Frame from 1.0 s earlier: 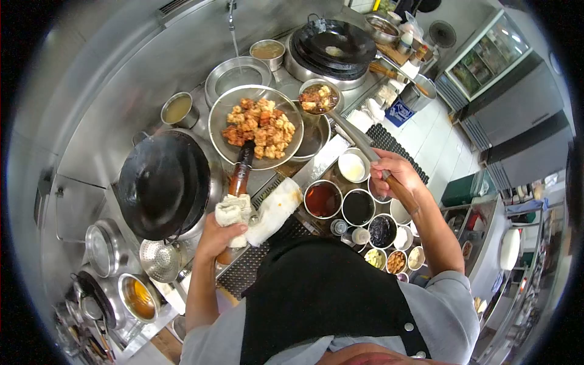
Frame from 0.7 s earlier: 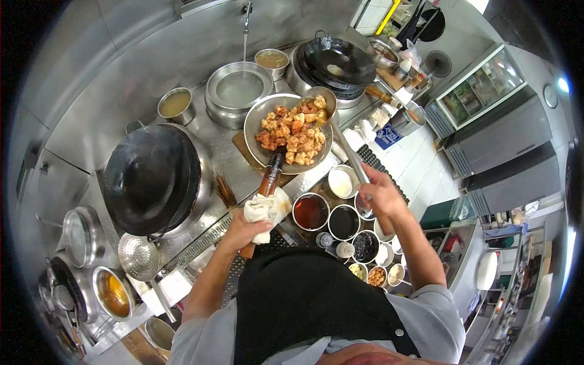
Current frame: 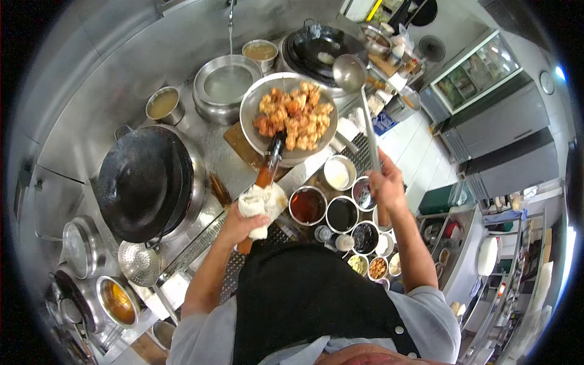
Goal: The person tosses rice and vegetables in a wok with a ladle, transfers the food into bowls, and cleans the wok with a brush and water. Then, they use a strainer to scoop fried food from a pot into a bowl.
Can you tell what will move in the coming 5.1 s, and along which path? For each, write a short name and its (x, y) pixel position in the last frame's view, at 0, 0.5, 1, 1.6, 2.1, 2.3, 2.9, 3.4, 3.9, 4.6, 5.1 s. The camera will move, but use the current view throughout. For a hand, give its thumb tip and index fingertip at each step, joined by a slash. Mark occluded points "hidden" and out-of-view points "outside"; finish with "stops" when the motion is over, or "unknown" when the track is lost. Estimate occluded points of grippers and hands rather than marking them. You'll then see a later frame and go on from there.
wooden-handled mesh strainer with fried food: (287, 120) (291, 75) (286, 78) (280, 83) (279, 83) (279, 82) (256, 113) (257, 135) (290, 133) (296, 134) (296, 134)
long steel ladle with wooden grip: (367, 114) (328, 152) (317, 143) (311, 152) (307, 159) (308, 157) (322, 164) (346, 139) (343, 132) (267, 146) (249, 199)
small white cloth: (256, 206) (236, 151) (234, 151) (228, 154) (230, 163) (231, 160) (226, 207) (243, 224) (278, 208) (208, 254) (146, 243)
left hand: (269, 216)/(266, 199) (251, 168)/(245, 138) (248, 167)/(244, 142) (243, 169)/(241, 146) (246, 181)/(241, 153) (247, 176)/(242, 151) (240, 220)/(233, 196) (257, 237)/(252, 219) (290, 216)/(288, 203) (210, 246)/(214, 245) (145, 237)/(146, 237)
right hand: (371, 172)/(377, 149) (352, 186)/(350, 166) (345, 173)/(335, 150) (326, 152)/(333, 156) (321, 164)/(323, 168) (325, 163)/(327, 166) (344, 184)/(339, 184) (377, 177)/(367, 163) (362, 179)/(360, 150) (273, 210)/(278, 172) (254, 245)/(252, 221)

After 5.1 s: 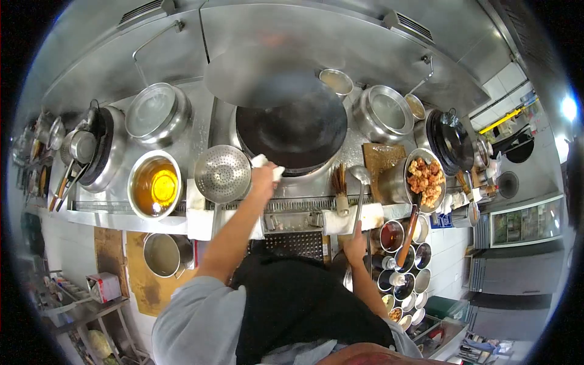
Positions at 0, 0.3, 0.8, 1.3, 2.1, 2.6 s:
wooden-handled mesh strainer with fried food: (423, 183) (423, 183) (423, 183) (423, 183) (438, 173) (447, 173)
long steel ladle with wooden grip: (360, 203) (364, 205) (361, 206) (354, 214) stops
small white cloth: (267, 167) (218, 121) (241, 244) (305, 283) (436, 218) (437, 228)
left hand: (273, 162)/(273, 163) (226, 117)/(227, 125) (248, 249)/(249, 244) (313, 285)/(316, 279) (440, 226)/(440, 221) (441, 238)/(443, 228)
right hand: (348, 237)/(362, 219) (354, 234)/(365, 224) (351, 236)/(364, 224) (393, 294)/(398, 285) (356, 316)/(354, 316) (356, 311)/(352, 313)

